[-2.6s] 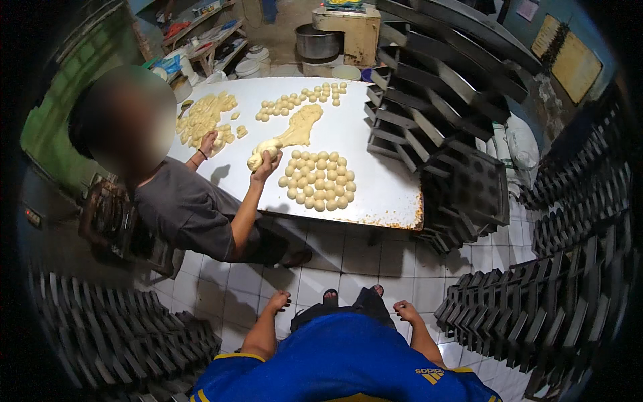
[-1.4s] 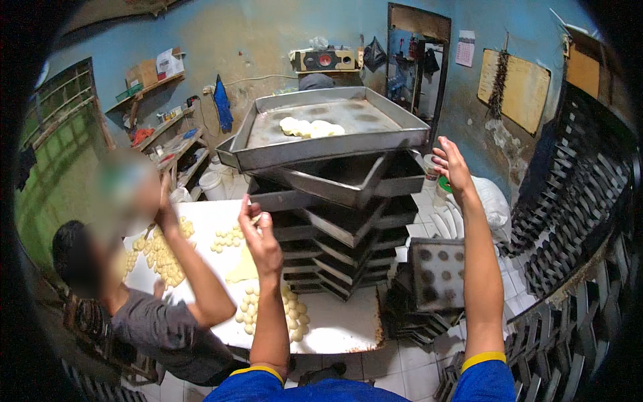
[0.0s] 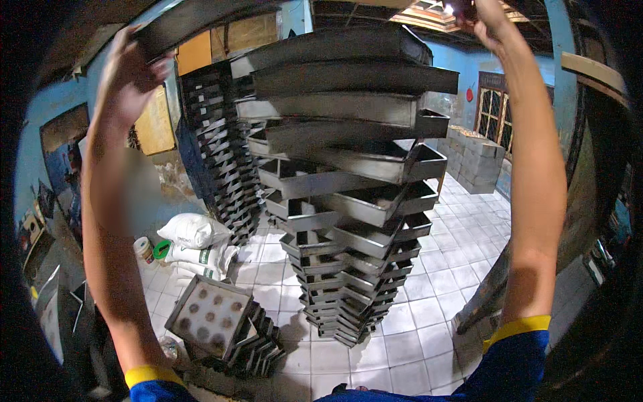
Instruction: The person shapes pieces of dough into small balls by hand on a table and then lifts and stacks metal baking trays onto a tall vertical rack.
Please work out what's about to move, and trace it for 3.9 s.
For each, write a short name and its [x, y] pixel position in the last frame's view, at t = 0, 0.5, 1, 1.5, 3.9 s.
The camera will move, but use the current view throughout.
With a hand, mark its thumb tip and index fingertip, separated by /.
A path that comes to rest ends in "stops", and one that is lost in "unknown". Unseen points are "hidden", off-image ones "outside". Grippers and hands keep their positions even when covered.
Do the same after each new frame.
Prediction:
metal baking tray with dough pieces: [236, 12] [349, 25] [355, 20] stops
left hand: [137, 37]/[158, 33] [244, 11]/[255, 39] [250, 377]/[252, 342] unknown
right hand: outside [454, 15]/[451, 31] [453, 354]/[461, 311] [95, 287]/[96, 281] outside

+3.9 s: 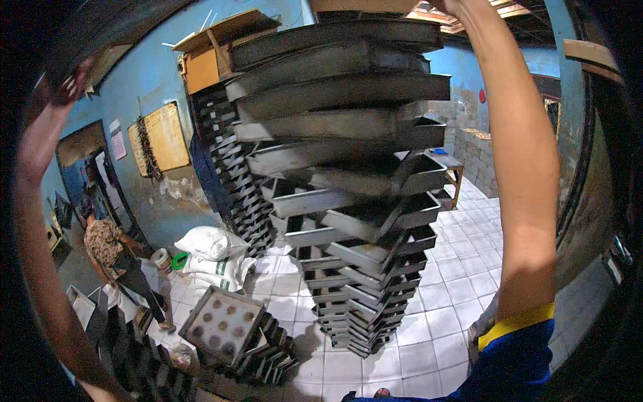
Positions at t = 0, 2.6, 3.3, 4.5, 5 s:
tall stack of metal baking trays: [352, 191] [304, 197] [313, 160] [327, 140] [346, 137]
right hand: outside [419, 174]/[425, 145] [364, 126]/[366, 127] [374, 141]/[382, 136] [390, 122]/[393, 123]

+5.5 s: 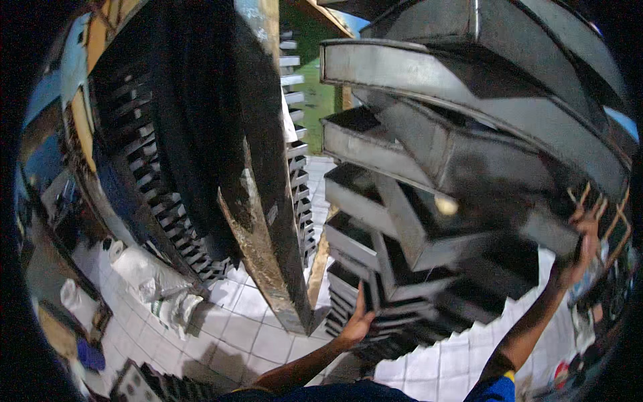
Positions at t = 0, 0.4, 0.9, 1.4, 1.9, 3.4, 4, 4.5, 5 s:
tall stack of metal baking trays: [447, 206] [444, 200] [435, 197] [408, 174] [383, 143] [374, 112] [375, 108] [375, 96] [366, 96]
left hand: [373, 314]/[360, 283] [361, 315]/[353, 297] [356, 290]/[352, 278] [342, 218]/[348, 218] [339, 173]/[337, 177] [344, 159]/[340, 153] [346, 138]/[346, 142] [350, 142]/[349, 142] [354, 127]/[353, 125]
right hand: [584, 240]/[575, 229] [573, 247]/[566, 232] [560, 215]/[553, 202] [477, 129]/[473, 126] [416, 91]/[419, 94] [404, 90]/[405, 85] [384, 81]/[387, 83] [389, 87]/[391, 87] [394, 90]/[398, 86]

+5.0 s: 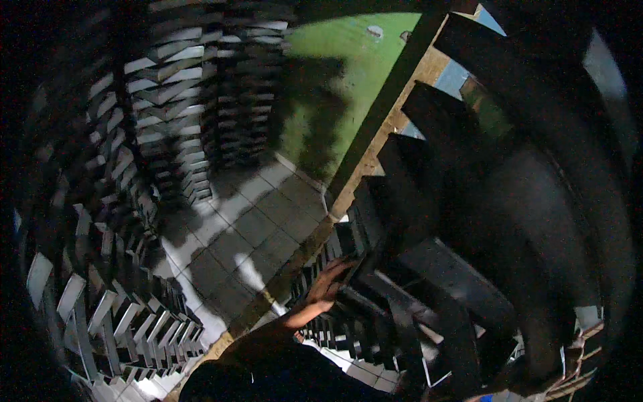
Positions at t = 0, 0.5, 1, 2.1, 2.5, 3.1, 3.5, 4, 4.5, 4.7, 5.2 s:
tall stack of metal baking trays: [462, 251] [471, 251] [453, 267] [255, 316] hidden hidden hidden hidden hidden hidden hidden
left hand: [346, 284]/[354, 261] [357, 259]/[361, 252] [362, 240]/[357, 242] outside unknown
right hand: [553, 342]/[571, 315] [563, 309]/[572, 288] [556, 292]/[558, 278] [167, 387]/[162, 382] [197, 367]/[199, 362] unknown

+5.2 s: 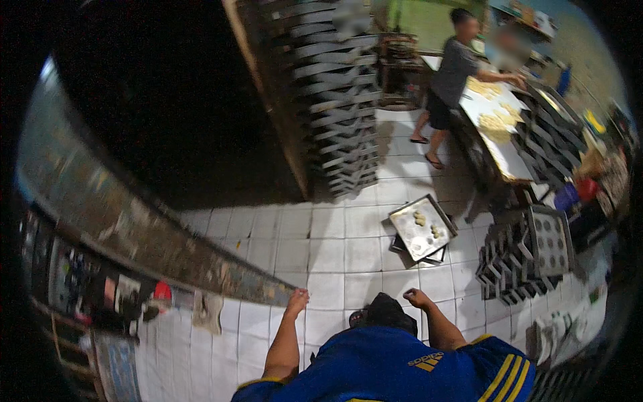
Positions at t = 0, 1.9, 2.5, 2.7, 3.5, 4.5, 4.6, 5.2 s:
short stack of baking trays with dough balls: [421, 229] [421, 229] [421, 229] [421, 229] [414, 237] [437, 211] stops
left hand: [307, 295]/[307, 295] [329, 179]/[329, 182] [365, 187]/[363, 189] [374, 218]/[371, 218] [378, 230]/[377, 229] [425, 128]/[425, 128] [437, 124]/[439, 123] [456, 121]/[468, 116]
right hand: [402, 296]/[404, 297] [365, 243]/[364, 249] [387, 234]/[382, 238] [394, 257]/[388, 263] [391, 255]/[388, 259] [399, 239]/[395, 239] [407, 228]/[402, 229] [422, 166]/[417, 170]

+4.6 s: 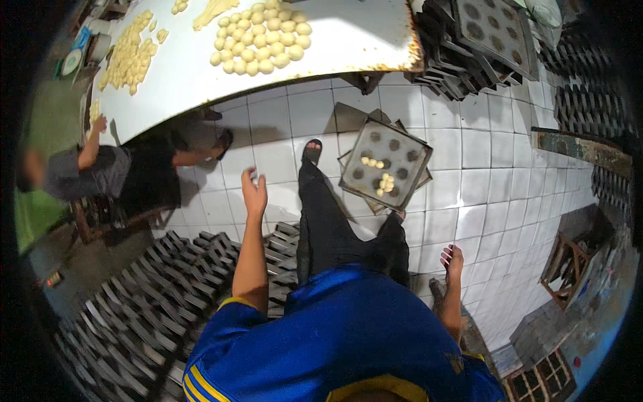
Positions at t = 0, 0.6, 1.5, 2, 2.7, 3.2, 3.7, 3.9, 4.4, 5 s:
left hand: [259, 178]/[252, 170] [231, 120]/[218, 93] [244, 119]/[224, 90] [241, 117]/[220, 90] [242, 119]/[224, 90] [240, 122]/[220, 94] [234, 129]/[212, 101] [232, 131]/[210, 102] [231, 131]/[207, 102] [219, 126]/[205, 100]
right hand: [449, 246]/[444, 246] [390, 245]/[387, 245] [380, 259]/[379, 260] [382, 260]/[381, 261] [400, 247]/[401, 249] [391, 247]/[393, 249] [388, 254]/[388, 254] [385, 262]/[385, 261] [370, 263]/[368, 263] [356, 257]/[353, 255]

